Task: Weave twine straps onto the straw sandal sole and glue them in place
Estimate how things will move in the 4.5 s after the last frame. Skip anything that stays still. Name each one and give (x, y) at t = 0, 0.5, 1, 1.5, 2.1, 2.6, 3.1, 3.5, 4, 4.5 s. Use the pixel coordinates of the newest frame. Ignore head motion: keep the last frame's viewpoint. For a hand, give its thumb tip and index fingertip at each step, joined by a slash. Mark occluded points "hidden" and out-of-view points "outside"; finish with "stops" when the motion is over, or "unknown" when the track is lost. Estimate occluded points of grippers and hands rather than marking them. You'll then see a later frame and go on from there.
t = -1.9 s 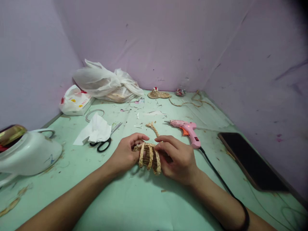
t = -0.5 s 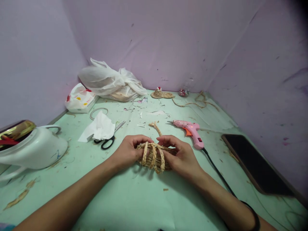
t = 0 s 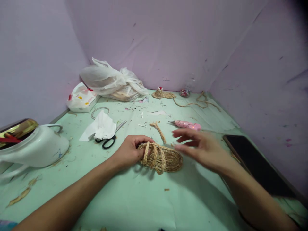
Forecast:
pink hot glue gun: (190, 126) (193, 128) (200, 142) (194, 151) (193, 157) (193, 159) (191, 165) (206, 154) (200, 158) (195, 157)
right hand: (177, 145)/(176, 136) (194, 139)/(194, 141) (203, 156)/(196, 159) (198, 165)/(200, 169) (199, 169)/(200, 173) (199, 169)/(196, 170) (201, 173)/(187, 160) (209, 168)/(205, 164) (208, 170)/(196, 160) (206, 169)/(193, 156)

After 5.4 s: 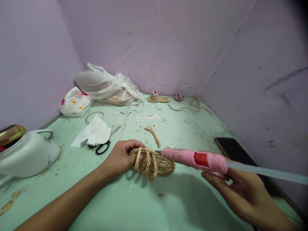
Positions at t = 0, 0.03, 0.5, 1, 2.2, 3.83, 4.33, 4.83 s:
woven straw sandal with braided straps: (152, 163) (152, 163) (152, 163) (153, 163) (149, 158) (147, 161) (146, 156) (152, 161)
pink hot glue gun: (198, 160) (199, 161) (196, 137) (197, 151) (185, 161) (186, 168) (204, 161) (196, 149)
left hand: (147, 157)/(147, 151) (147, 157)/(147, 151) (146, 158)/(145, 151) (146, 159)/(146, 151) (140, 155)/(145, 147) (141, 156)/(142, 150) (138, 152)/(139, 147) (144, 155)/(143, 149)
right hand: (205, 174)/(198, 168) (206, 174)/(200, 170) (200, 146)/(199, 153) (196, 165)/(191, 157) (188, 174)/(184, 169) (184, 176)/(178, 161) (199, 177)/(198, 167) unknown

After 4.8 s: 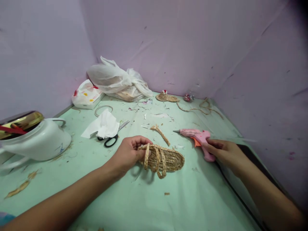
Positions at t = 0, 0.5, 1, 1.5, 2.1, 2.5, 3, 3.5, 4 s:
woven straw sandal with braided straps: (161, 159) (158, 163) (157, 168) (156, 168) (155, 169) (159, 160) (163, 164) (159, 149) (157, 148)
pink hot glue gun: (208, 152) (201, 140) (201, 140) (201, 140) (201, 140) (201, 140) (201, 140) (199, 138) (220, 138)
left hand: (154, 153)/(152, 146) (149, 160)/(154, 145) (156, 157)/(153, 152) (154, 161)/(153, 151) (152, 161)/(153, 149) (152, 143)/(152, 139) (157, 153)/(153, 148) (147, 144)/(144, 141) (145, 142)/(142, 137)

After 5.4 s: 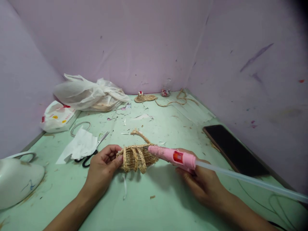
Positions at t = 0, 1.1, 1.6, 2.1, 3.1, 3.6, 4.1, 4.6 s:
woven straw sandal with braided straps: (138, 158) (138, 159) (138, 160) (138, 160) (140, 165) (136, 138) (131, 139) (142, 149)
pink hot glue gun: (175, 157) (174, 160) (176, 161) (175, 163) (174, 134) (175, 139) stops
left hand: (124, 155)/(121, 152) (125, 155)/(122, 153) (126, 156)/(123, 154) (126, 156)/(124, 154) (127, 162)/(124, 158) (118, 136)/(121, 132) (119, 147)/(122, 150) (130, 156)/(134, 151)
right hand: (181, 169)/(172, 156) (180, 172)/(167, 156) (179, 172)/(167, 156) (180, 173)/(167, 157) (171, 142)/(169, 140) (134, 156)/(139, 141) (155, 132)/(158, 121) (151, 149)/(147, 146)

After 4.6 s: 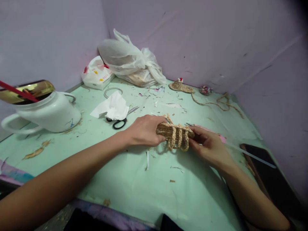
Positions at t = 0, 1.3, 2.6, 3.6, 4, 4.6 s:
woven straw sandal with braided straps: (175, 134) (168, 131) (169, 142) (168, 139) (170, 138) (168, 125)
left hand: (162, 136)/(166, 133) (166, 133)/(170, 128) (157, 148)/(159, 146) (167, 140)/(174, 126) (171, 146)/(178, 123) (164, 136)/(163, 113)
right hand: (185, 138)/(180, 133) (189, 139)/(198, 113) (182, 153)/(185, 150) (179, 147)/(178, 133) (179, 147)/(178, 133) (193, 136)/(190, 132)

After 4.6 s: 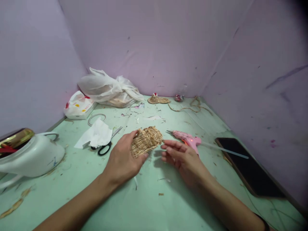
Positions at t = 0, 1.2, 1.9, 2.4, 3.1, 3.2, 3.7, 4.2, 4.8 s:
woven straw sandal with braided straps: (146, 141) (152, 145) (152, 145) (153, 144) (156, 157) (157, 157) (158, 157) (160, 158) (160, 158)
left hand: (144, 153)/(139, 131) (156, 155)/(144, 139) (154, 155)/(144, 139) (143, 155)/(147, 133) (144, 158)/(147, 165) (143, 158)/(146, 165) (145, 158)/(146, 161) (147, 160)/(147, 162) (151, 160)/(147, 163)
right hand: (165, 147)/(166, 143) (157, 153)/(160, 156) (158, 155)/(162, 155) (167, 143)/(166, 136) (167, 157)/(162, 158) (167, 157)/(162, 159) (166, 157)/(162, 158) (163, 160)/(160, 158) (161, 162)/(163, 162)

